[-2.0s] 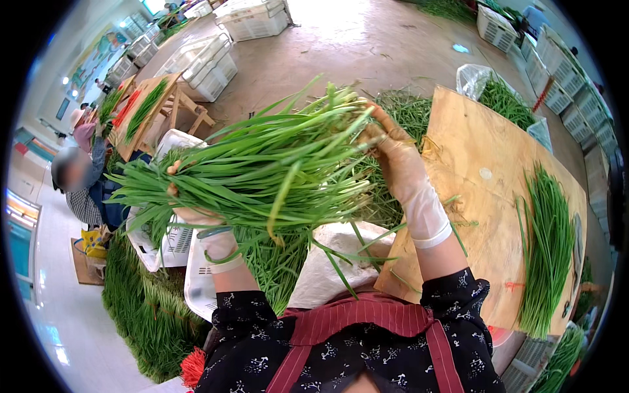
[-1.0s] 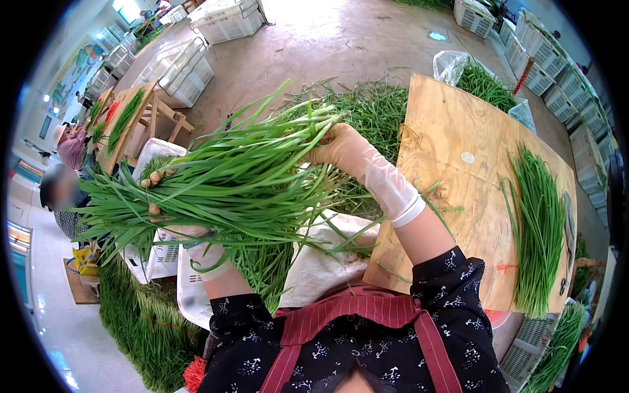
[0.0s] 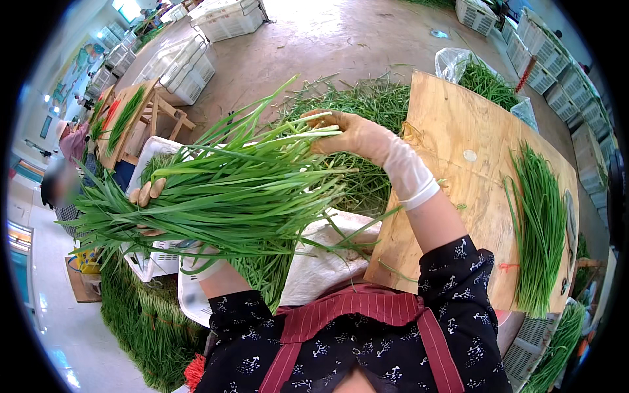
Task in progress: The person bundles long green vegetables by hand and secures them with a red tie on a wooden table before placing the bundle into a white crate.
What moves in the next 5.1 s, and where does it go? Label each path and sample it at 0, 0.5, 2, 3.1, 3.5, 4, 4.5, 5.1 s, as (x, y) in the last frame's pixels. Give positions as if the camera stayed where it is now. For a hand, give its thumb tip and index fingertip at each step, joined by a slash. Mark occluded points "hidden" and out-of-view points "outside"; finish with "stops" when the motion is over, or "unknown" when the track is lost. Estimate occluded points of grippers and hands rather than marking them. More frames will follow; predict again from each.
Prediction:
bunch of long green chives: (218, 192) (223, 194) (214, 198) (213, 197) (216, 202) (206, 213) (202, 212) (207, 203)
left hand: (140, 231)/(131, 205) (140, 231)/(131, 209) (154, 227)/(142, 207) (138, 223)/(127, 211) (142, 234)/(135, 212) (162, 213)/(145, 200) (142, 186)/(129, 187) (127, 211)/(124, 223)
right hand: (316, 150)/(307, 126) (337, 131)/(335, 104) (302, 150)/(314, 141) (291, 175)/(293, 164) (323, 151)/(326, 147) (397, 140)/(401, 138) (297, 169)/(304, 142) (285, 168)/(293, 159)

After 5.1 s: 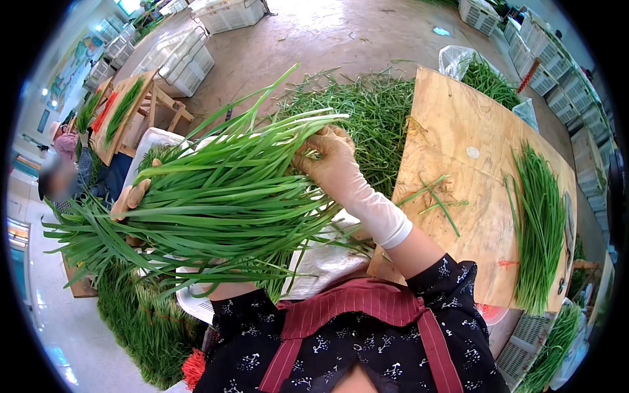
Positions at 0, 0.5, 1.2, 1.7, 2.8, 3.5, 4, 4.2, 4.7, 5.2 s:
bunch of long green chives: (206, 196) (212, 199) (204, 202) (203, 209) (212, 201) (209, 192) (214, 190) (208, 187) (225, 178) (224, 178)
left hand: (124, 205)/(121, 218) (136, 235)/(120, 214) (140, 211)/(131, 192) (122, 235)/(109, 220) (119, 220)/(109, 208) (120, 210)/(112, 200) (122, 209)/(117, 198) (119, 205)/(114, 195) (144, 174)/(156, 158) (153, 178)/(155, 166)
right hand: (287, 160)/(296, 151) (328, 140)/(335, 140) (281, 154)/(287, 147) (406, 127)/(413, 117) (366, 134)/(361, 133) (290, 169)/(297, 159) (391, 131)/(400, 113) (322, 182)/(315, 147) (336, 165)/(342, 166) (409, 126)/(405, 126)

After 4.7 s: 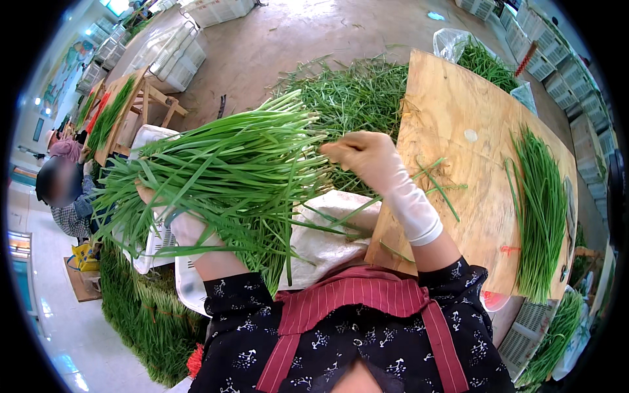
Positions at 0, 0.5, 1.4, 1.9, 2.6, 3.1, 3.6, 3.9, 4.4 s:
bunch of long green chives: (218, 169) (217, 169) (216, 150) (217, 150) (231, 163) (217, 156) (199, 73) (176, 80) (228, 129)
left hand: (138, 170)/(149, 154) (147, 174)/(149, 161) (141, 159)/(147, 149) (143, 171)/(146, 162) (161, 172)/(162, 161) (161, 138)/(170, 127) (246, 79)/(240, 69) (219, 95)/(216, 69) (163, 128)/(167, 117)
right hand: (326, 149)/(334, 151) (403, 107)/(399, 108) (332, 164)/(325, 147) (397, 138)/(390, 150) (429, 112)/(412, 127) (339, 121)/(350, 60) (253, 129)/(259, 75) (236, 137)/(223, 98) (384, 109)/(399, 85)

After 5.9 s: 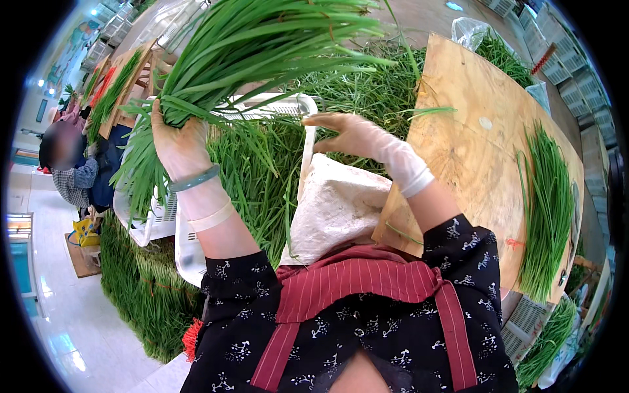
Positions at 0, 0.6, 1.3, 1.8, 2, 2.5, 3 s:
bunch of long green chives: (224, 57) (233, 49) (242, 84) (260, 99) (254, 102) (261, 116) (259, 132)
left hand: (157, 99)/(168, 87) (156, 116)/(163, 101) (165, 132)/(175, 122) (178, 136)/(193, 115) (173, 145)/(185, 128) (178, 152)/(189, 133) (178, 157)/(181, 140)
right hand: (316, 150)/(304, 121) (350, 166)/(349, 187) (455, 95)/(461, 91) (300, 215)/(292, 213) (409, 237)/(397, 235) (357, 58)/(349, 69) (376, 88)/(366, 68)

